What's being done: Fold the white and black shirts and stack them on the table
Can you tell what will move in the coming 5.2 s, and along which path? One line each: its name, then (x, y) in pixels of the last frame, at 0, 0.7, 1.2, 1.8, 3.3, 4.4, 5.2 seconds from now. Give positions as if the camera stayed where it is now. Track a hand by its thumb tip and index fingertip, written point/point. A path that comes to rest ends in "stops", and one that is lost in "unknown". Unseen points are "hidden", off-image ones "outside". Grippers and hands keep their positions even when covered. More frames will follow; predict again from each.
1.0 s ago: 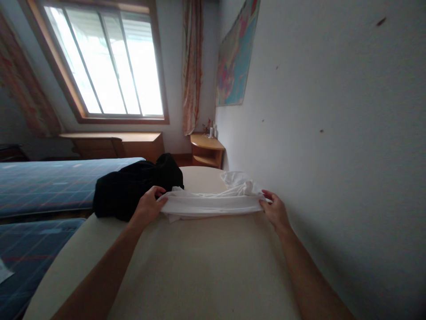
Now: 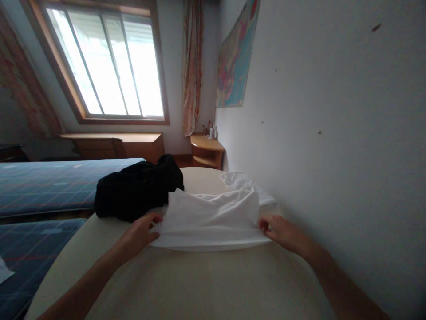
white T-shirt: (212, 222) (212, 225) (212, 223) (210, 223) (212, 224) (207, 258) (201, 261)
left hand: (158, 233)/(161, 223) (178, 249)/(179, 255) (182, 246)/(185, 246) (185, 246)/(188, 248) (182, 247)/(188, 247) outside/(186, 298) (169, 256)/(171, 258)
right hand: (267, 232)/(261, 233) (246, 248)/(246, 254) (243, 235)/(241, 238) (242, 227)/(238, 226) (238, 257)/(234, 256) outside/(231, 276) (230, 284)/(217, 268)

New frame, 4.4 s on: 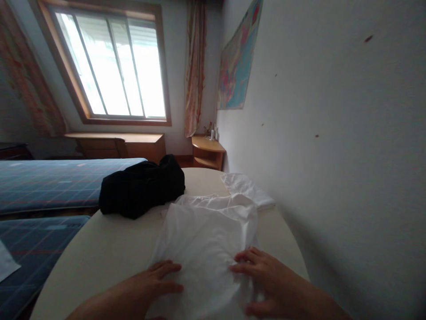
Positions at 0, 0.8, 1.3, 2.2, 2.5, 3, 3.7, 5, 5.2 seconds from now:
white T-shirt: (206, 253) (201, 256) (197, 259) (198, 260) (197, 253) (207, 235) (210, 246) (207, 241) (206, 242)
black shirt: (140, 188) (140, 188) (140, 188) (140, 188) (140, 188) (140, 188) (140, 188) (148, 184) (150, 187)
left hand: outside/(186, 289) (171, 251)/(172, 253) (159, 249)/(158, 238) (157, 214)/(153, 217) (159, 200)/(155, 204) (176, 173)/(172, 173) (189, 217)/(191, 215) (151, 164)/(148, 158) (163, 167)/(162, 164)
right hand: (249, 316)/(229, 270) (228, 278)/(216, 263) (224, 283)/(214, 263) (222, 205)/(222, 206) (228, 187)/(227, 187) (242, 166)/(243, 167) (243, 192)/(244, 190) (243, 195)/(243, 195) (242, 194)/(243, 195)

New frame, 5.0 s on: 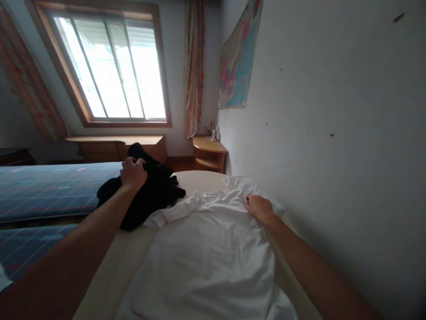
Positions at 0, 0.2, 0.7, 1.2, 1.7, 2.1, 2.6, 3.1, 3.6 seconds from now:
left hand: (148, 170)/(145, 163) (160, 173)/(160, 170) (174, 202)/(177, 201) (176, 191)/(182, 183) (211, 255)/(213, 233) (235, 319)/(251, 280) outside outside (194, 221)/(191, 213)
right hand: (248, 202)/(248, 201) (247, 200)/(248, 201) (256, 201)/(260, 202) (252, 181)/(252, 173) (251, 208)/(254, 210) (246, 215)/(249, 217) (246, 208)/(246, 200) (253, 215)/(249, 207) (221, 223)/(220, 217)

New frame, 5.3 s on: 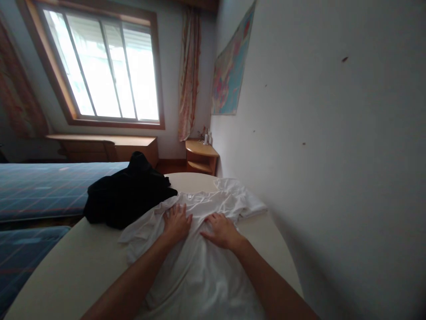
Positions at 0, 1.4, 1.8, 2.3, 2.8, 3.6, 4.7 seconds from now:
white T-shirt: (198, 251) (202, 241) (202, 243) (203, 241) (203, 244) (204, 246) (204, 242)
right hand: (202, 233)/(205, 222) (242, 192)/(243, 191) (246, 193)/(246, 184) (249, 196)/(244, 191) (248, 194)/(243, 190) (244, 199)/(251, 188) (222, 200)/(217, 192)

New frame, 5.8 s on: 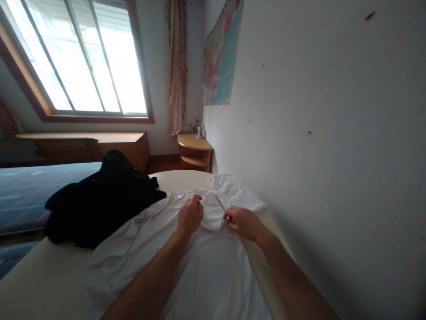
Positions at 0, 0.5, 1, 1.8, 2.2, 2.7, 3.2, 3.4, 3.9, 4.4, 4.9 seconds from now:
white T-shirt: (196, 253) (197, 253) (195, 250) (194, 250) (194, 250) (194, 250) (192, 254) (188, 257) (185, 259) (187, 254) (190, 253)
left hand: (199, 205)/(203, 200) (210, 214)/(211, 207) (209, 215)/(212, 208) (211, 216)/(212, 205) (211, 215)/(211, 204) (210, 214)/(210, 203) (198, 207)/(206, 201) (191, 205)/(198, 198) (186, 202)/(187, 195) (194, 206)/(198, 196) (205, 199)/(205, 193)
right hand: (231, 222)/(225, 221) (235, 221)/(232, 219) (215, 193)/(210, 193) (210, 194)/(211, 194) (217, 186)/(214, 187) (215, 187)/(213, 184) (210, 218)/(206, 215) (197, 257)/(197, 233) (195, 269)/(194, 236) (229, 218)/(231, 218) (235, 220)/(234, 222)

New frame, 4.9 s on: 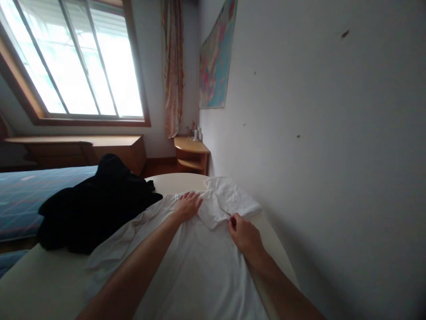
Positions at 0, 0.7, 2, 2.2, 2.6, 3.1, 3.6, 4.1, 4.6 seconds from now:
white T-shirt: (186, 255) (187, 256) (165, 268) (165, 268) (164, 267) (177, 259) (179, 269) (186, 259) (186, 251)
left hand: (201, 201)/(202, 195) (211, 206)/(216, 207) (187, 213)/(188, 205) (187, 213)/(188, 205) (184, 212)/(188, 207) (191, 208)/(193, 199) (193, 220)/(191, 210) (194, 218)/(194, 208) (187, 210)/(190, 202)
right hand: (230, 221)/(230, 223) (222, 230)/(218, 217) outside/(176, 282) outside/(174, 284) (173, 281)/(177, 249) (188, 266)/(190, 236) (203, 285)/(201, 254) (197, 232)/(196, 217) (191, 216)/(193, 204)

